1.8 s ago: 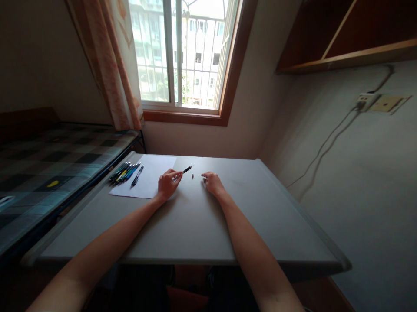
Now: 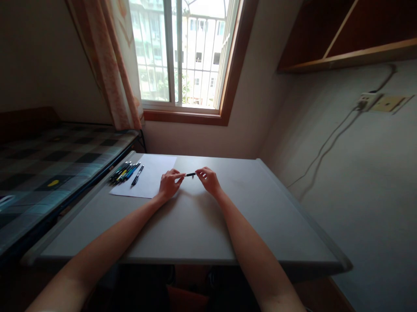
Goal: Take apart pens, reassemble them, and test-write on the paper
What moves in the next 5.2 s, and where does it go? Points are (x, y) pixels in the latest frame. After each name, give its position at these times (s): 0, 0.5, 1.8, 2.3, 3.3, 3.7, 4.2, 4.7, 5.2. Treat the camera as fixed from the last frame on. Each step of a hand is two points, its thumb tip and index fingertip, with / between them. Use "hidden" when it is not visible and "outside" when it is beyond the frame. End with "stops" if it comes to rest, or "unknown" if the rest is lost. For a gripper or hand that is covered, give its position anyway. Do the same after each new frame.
small pen tip cone: (193, 178) (193, 178) (192, 176) (199, 171) (197, 171) stops
right hand: (197, 173)/(195, 173) (199, 172)/(198, 172) (188, 186)/(190, 175) (201, 173)/(198, 171) (199, 170)/(198, 170) stops

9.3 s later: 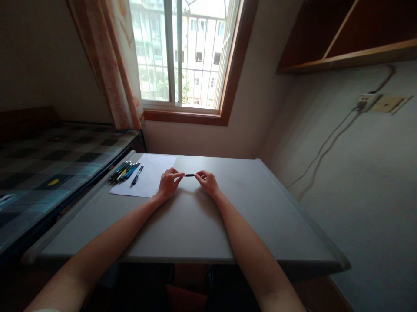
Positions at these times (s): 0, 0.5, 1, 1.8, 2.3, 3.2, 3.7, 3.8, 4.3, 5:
black retractable pen: (184, 175) (190, 171) (193, 171) (193, 172) (192, 172) (196, 173) (199, 175) (199, 175) (195, 175) (196, 175)
left hand: (182, 177)/(185, 175) (184, 176)/(184, 170) (184, 174)/(184, 174) (185, 174)/(184, 178) (185, 175)/(183, 173) (186, 178)/(185, 177) (191, 187)/(192, 182) (192, 191)/(194, 184) (193, 193)/(196, 177) (192, 194)/(196, 178)
right hand: (195, 175)/(195, 177) (205, 167)/(204, 169) (208, 167)/(207, 169) (207, 166)/(208, 171) (206, 168)/(205, 169) (202, 170)/(202, 168) (203, 169)/(203, 169) (203, 170)/(203, 168) (195, 174)/(194, 171) (195, 174)/(194, 172)

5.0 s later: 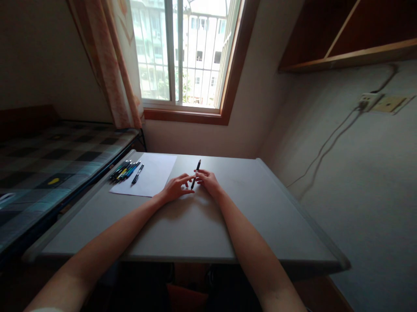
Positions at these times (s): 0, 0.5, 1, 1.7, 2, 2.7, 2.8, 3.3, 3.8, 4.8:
black retractable pen: (196, 174) (195, 176) (194, 175) (204, 168) (210, 173) (212, 173) (212, 172) (213, 177) (206, 169) (177, 184)
left hand: (193, 193)/(196, 178) (193, 192)/(196, 179) (193, 190)/(194, 178) (189, 179)/(187, 168) (189, 179)/(189, 178) (189, 180)/(189, 183) (189, 180)/(189, 182) (187, 177)/(189, 176) (177, 174)/(170, 177) (162, 170)/(160, 170)
right hand: (196, 173)/(194, 172) (195, 174)/(193, 173) (197, 173)/(196, 167) (210, 161)/(203, 167) (220, 159)/(214, 167) (227, 161)/(218, 171) (226, 161)/(218, 171) (215, 166)/(211, 163) (204, 166)/(201, 166) (172, 198)/(173, 193)

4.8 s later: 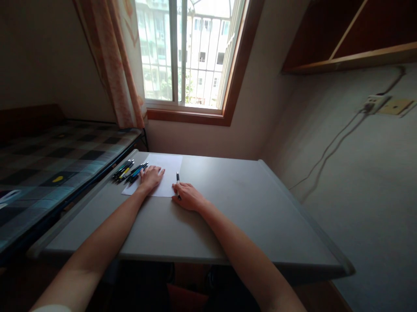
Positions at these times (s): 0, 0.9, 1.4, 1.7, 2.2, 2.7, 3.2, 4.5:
black retractable pen: (179, 185) (198, 174) (235, 170) (235, 171) (233, 170) (235, 174) (231, 162) (214, 171)
white sheet of paper: (158, 175) (170, 178) (192, 188) (193, 188) (193, 188) (200, 192) (204, 195) (221, 212)
left hand: (164, 170)/(161, 170) (164, 170)/(162, 168) (186, 185)/(187, 181) (182, 178)/(181, 174) (181, 178)/(182, 175) (186, 183)/(186, 180) (187, 187)/(187, 179) (201, 202)/(204, 189)
right hand: (173, 198)/(175, 193) (193, 179)/(192, 177) (238, 159)/(234, 163) (256, 166)/(243, 172) (254, 164)/(240, 170) (242, 159)/(237, 162) (239, 151)/(227, 160) (206, 167)/(204, 170)

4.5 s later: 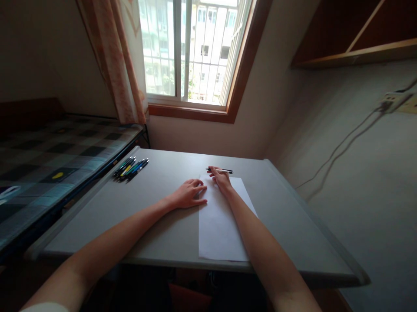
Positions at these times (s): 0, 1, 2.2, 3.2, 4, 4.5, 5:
right hand: (211, 166)/(209, 169) (213, 171)/(213, 171) (215, 172)/(216, 175) stops

